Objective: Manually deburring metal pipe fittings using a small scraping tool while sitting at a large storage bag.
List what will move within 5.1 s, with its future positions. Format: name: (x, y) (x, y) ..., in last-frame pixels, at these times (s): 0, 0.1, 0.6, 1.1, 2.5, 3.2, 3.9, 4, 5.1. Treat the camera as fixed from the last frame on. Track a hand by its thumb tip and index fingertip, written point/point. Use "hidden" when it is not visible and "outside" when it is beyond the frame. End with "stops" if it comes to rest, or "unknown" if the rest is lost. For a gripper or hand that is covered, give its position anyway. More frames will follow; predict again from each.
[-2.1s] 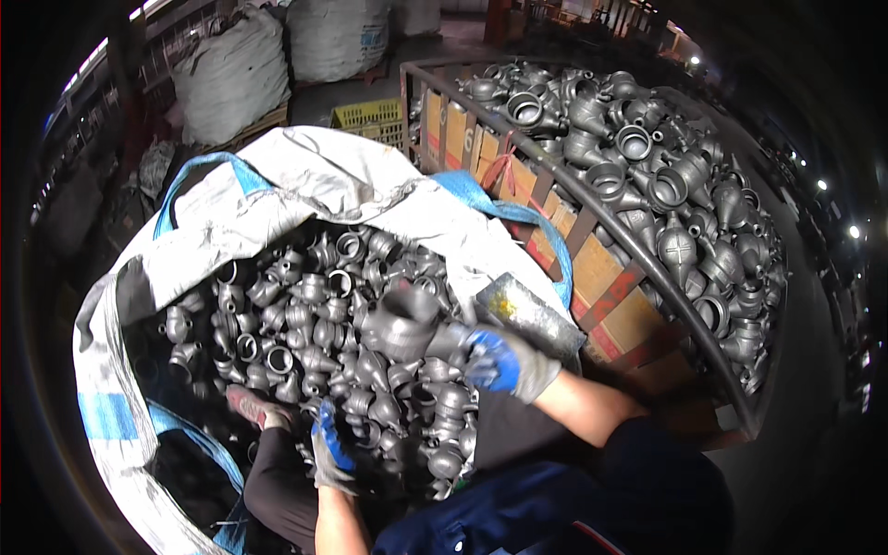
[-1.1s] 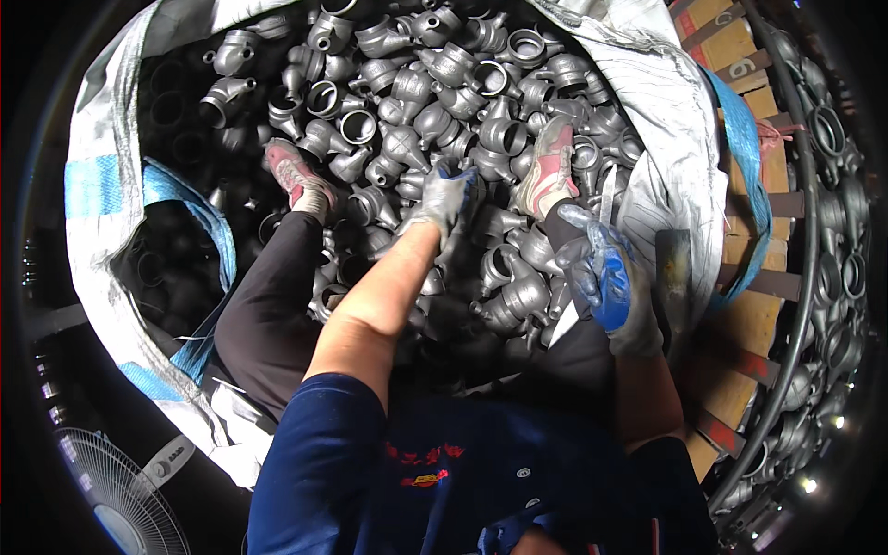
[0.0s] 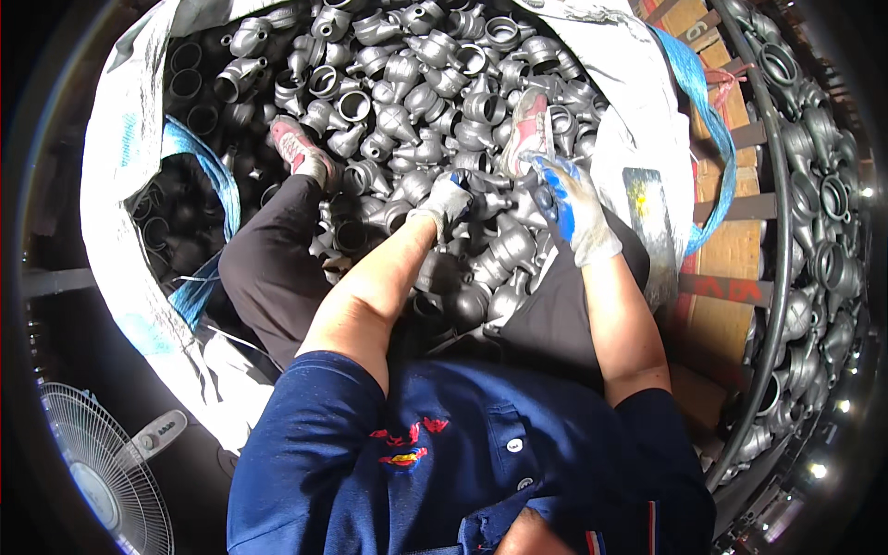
grey metal pipe fitting: (479, 198) (491, 207) (485, 202) (489, 187) (450, 194) (468, 190) (457, 201) (458, 201) (458, 215)
thin metal scraping tool: (549, 142) (567, 151) (561, 139) (574, 160) (530, 204) (545, 207) (537, 209) (539, 209) (544, 193)
left hand: (481, 200)/(484, 191) (480, 210)/(478, 197) (495, 232)/(493, 202) (476, 197)/(485, 181) (416, 168)/(439, 155) (426, 183)/(431, 156) (412, 161)/(432, 154) (411, 161)/(430, 155) (441, 205)/(445, 180)
right hand: (550, 185)/(543, 167) (549, 192)/(541, 166) (551, 173)/(539, 158) (532, 179)/(528, 170) (499, 234)/(491, 208) (544, 218)/(518, 234) (529, 223)/(510, 239) (529, 221)/(512, 235) (516, 231)/(514, 209)

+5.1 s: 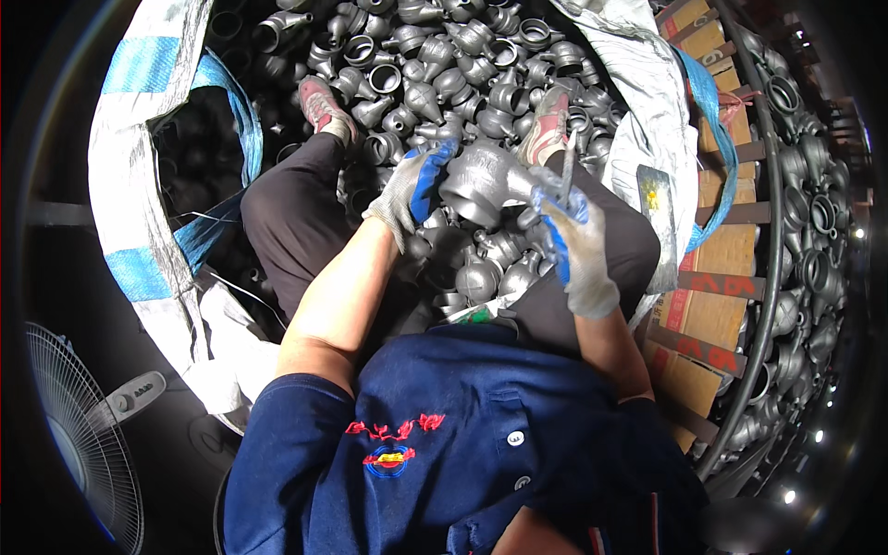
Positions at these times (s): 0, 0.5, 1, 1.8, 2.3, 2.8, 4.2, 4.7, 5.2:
grey metal pipe fitting: (483, 183) (512, 203) (496, 181) (497, 182) (495, 184) (496, 177) (512, 206) (521, 218) (518, 213)
thin metal scraping tool: (569, 166) (574, 141) (532, 190) (525, 197) (528, 198) (523, 200) (569, 144) (590, 159) (591, 158)
left hand: (464, 173)/(469, 151) (512, 236)/(521, 150) (506, 218)/(506, 141) (506, 219)/(504, 143) (509, 218)/(505, 145) (502, 209)/(497, 141) (516, 231)/(523, 175) (518, 218)/(529, 188) (519, 229)/(532, 178)
right hand: (542, 199)/(539, 180) (545, 185)/(542, 161) (560, 231)/(553, 196) (572, 235)/(562, 210) (565, 233)/(560, 205) (564, 237)/(557, 211) (525, 193)/(527, 167) (545, 197)/(546, 166) (543, 191)/(547, 162)

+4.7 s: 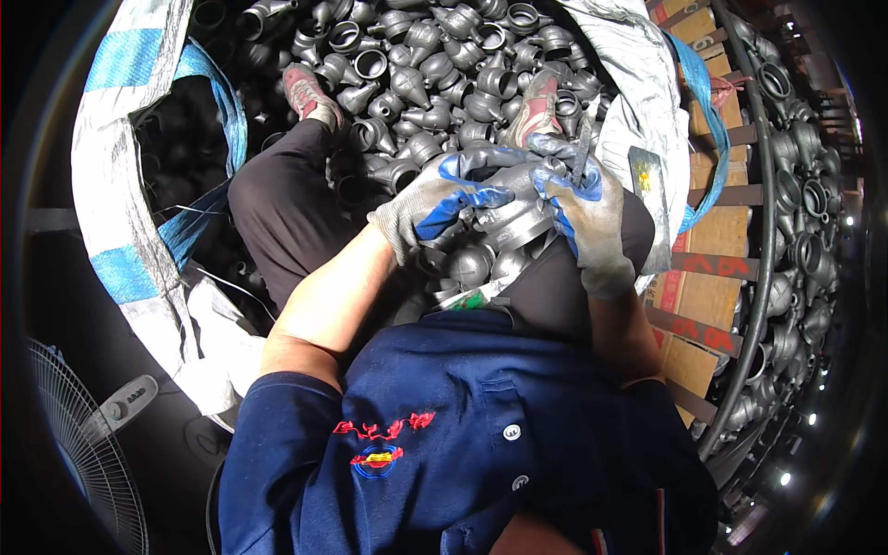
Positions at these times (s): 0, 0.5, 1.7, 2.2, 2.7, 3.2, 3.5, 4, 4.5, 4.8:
grey metal pipe fitting: (516, 198) (513, 193) (477, 152) (530, 146) (842, 122) hidden hidden hidden hidden hidden
grey metal pipe fitting: hidden hidden hidden hidden hidden hidden hidden hidden (496, 91) (461, 99)
thin metal scraping tool: (586, 139) (587, 137) (554, 143) (596, 139) (857, 175) (656, 116) (620, 113) (598, 113) (593, 124) (591, 122)
left hand: (514, 199)/(523, 169) (515, 209)/(527, 158) (433, 124)/(436, 135) (445, 122)/(449, 104) (729, 6)/outside unknown
right hand: (541, 177)/(541, 146) (538, 171)/(542, 142) (539, 170)/(525, 162) (580, 153)/(568, 145) unknown

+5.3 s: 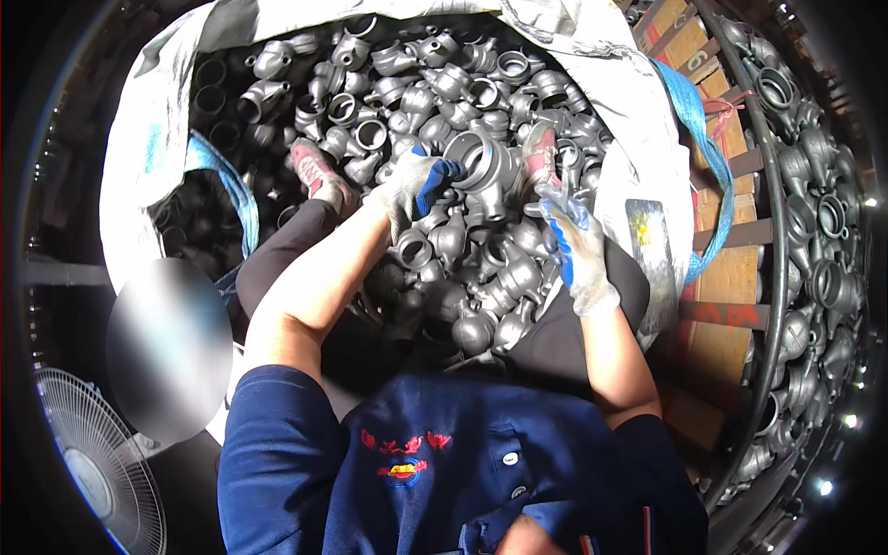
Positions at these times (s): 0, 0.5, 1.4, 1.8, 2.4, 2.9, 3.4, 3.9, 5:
grey metal pipe fitting: (481, 166) (470, 220) (452, 237) (451, 220) (461, 230) (469, 230) (502, 268) (479, 242) (444, 210)
thin metal scraping tool: (566, 183) (563, 201) (555, 236) (532, 253) (547, 253) (561, 242) (582, 212) hidden (480, 252)
left hand: (465, 170)/(464, 175) (451, 226)/(465, 220) (421, 204)/(451, 195) (408, 193)/(437, 178) (418, 199)/(452, 186) (428, 214)/(446, 199) (469, 288)/(487, 244) (469, 272)/(481, 253) (459, 286)/(468, 265)
right hand: (548, 208)/(543, 191) (493, 251)/(510, 216) (530, 253)/(519, 241) (502, 288)/(491, 264) (506, 277)/(513, 240) (528, 266)/(527, 238) (563, 243)/(550, 224) (520, 238)/(526, 192) (511, 295)/(499, 268)

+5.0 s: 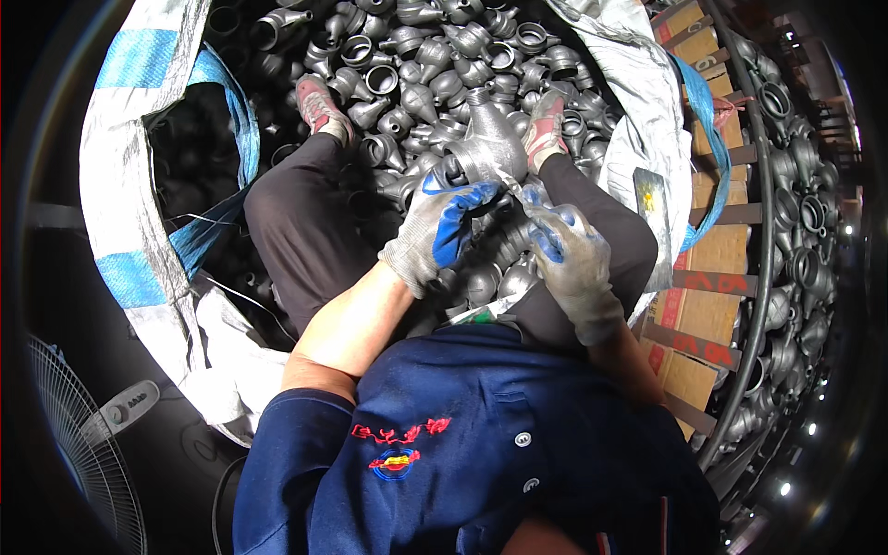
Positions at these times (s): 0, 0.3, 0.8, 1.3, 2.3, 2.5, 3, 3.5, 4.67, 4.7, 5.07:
grey metal pipe fitting: (488, 144) (491, 143) (495, 149) (492, 150) (501, 166) (505, 177) (533, 204) (531, 209) (511, 181) (510, 179) (505, 187)
thin metal scraping tool: (516, 191) (525, 200) (532, 179) (525, 188) (580, 180) (597, 165) (597, 136) (608, 156) (593, 168) stops
left hand: (496, 221)/(505, 201) (495, 190)/(501, 168) (495, 195)/(506, 169) (493, 196)/(500, 174) (492, 189)/(497, 173) (492, 192)/(498, 183) (515, 220)/(520, 189) (524, 255)/(535, 207) (448, 140)/(466, 148) (448, 139)/(465, 147) (459, 149)/(466, 164)
right hand: (541, 237)/(535, 208) (548, 238)/(539, 211) (548, 220)/(548, 186) (551, 225)/(546, 197) (577, 215)/(568, 197) (581, 196)/(571, 172) (574, 174)/(569, 154) (578, 177)/(574, 167) (575, 182)/(560, 176) stops

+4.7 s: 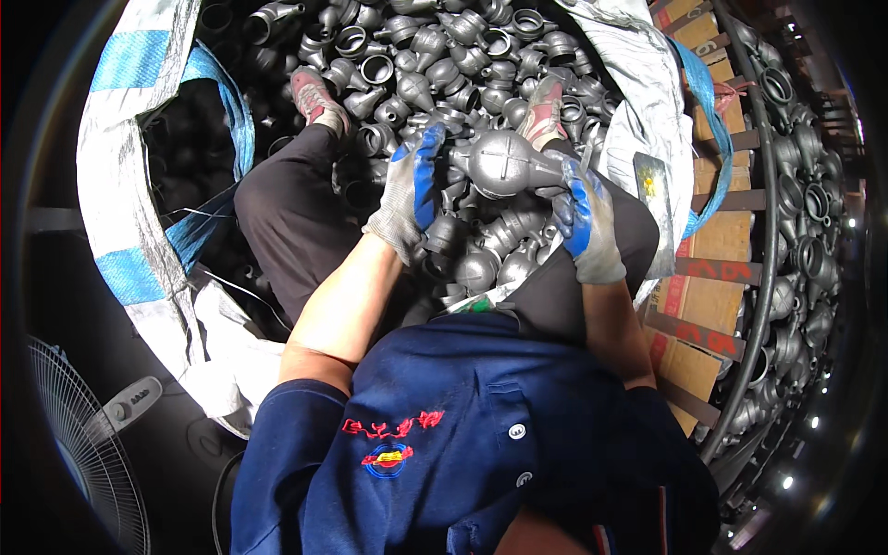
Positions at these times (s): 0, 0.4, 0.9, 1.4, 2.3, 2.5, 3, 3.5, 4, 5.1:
grey metal pipe fitting: (504, 164) (498, 171) (481, 175) (476, 186) hidden hidden hidden hidden hidden hidden
grey metal pipe fitting: hidden hidden hidden hidden hidden hidden (438, 126) (517, 144) (517, 179) (510, 155)
thin metal scraping tool: (590, 150) (588, 145) (573, 150) (640, 134) (741, 120) (596, 127) (589, 122) (587, 117) (617, 138) hidden
left hand: (438, 125)/(456, 132) (450, 135)/(457, 150) (441, 136)/(452, 143) (448, 162)/(460, 158) (437, 121)/(442, 100) (438, 113)/(438, 114) (472, 136)/(452, 136) (502, 140)/(487, 147) (460, 140)/(480, 128) (467, 137)/(474, 140)
right hand: (571, 165)/(555, 158) (570, 167)/(556, 163) (556, 174)/(545, 171) (527, 186)/(523, 177) (726, 137)/(703, 114) (592, 147)/(571, 141) (584, 147)/(574, 145) (571, 145)/(563, 127) (584, 156)/(569, 146) (572, 159)/(561, 153)

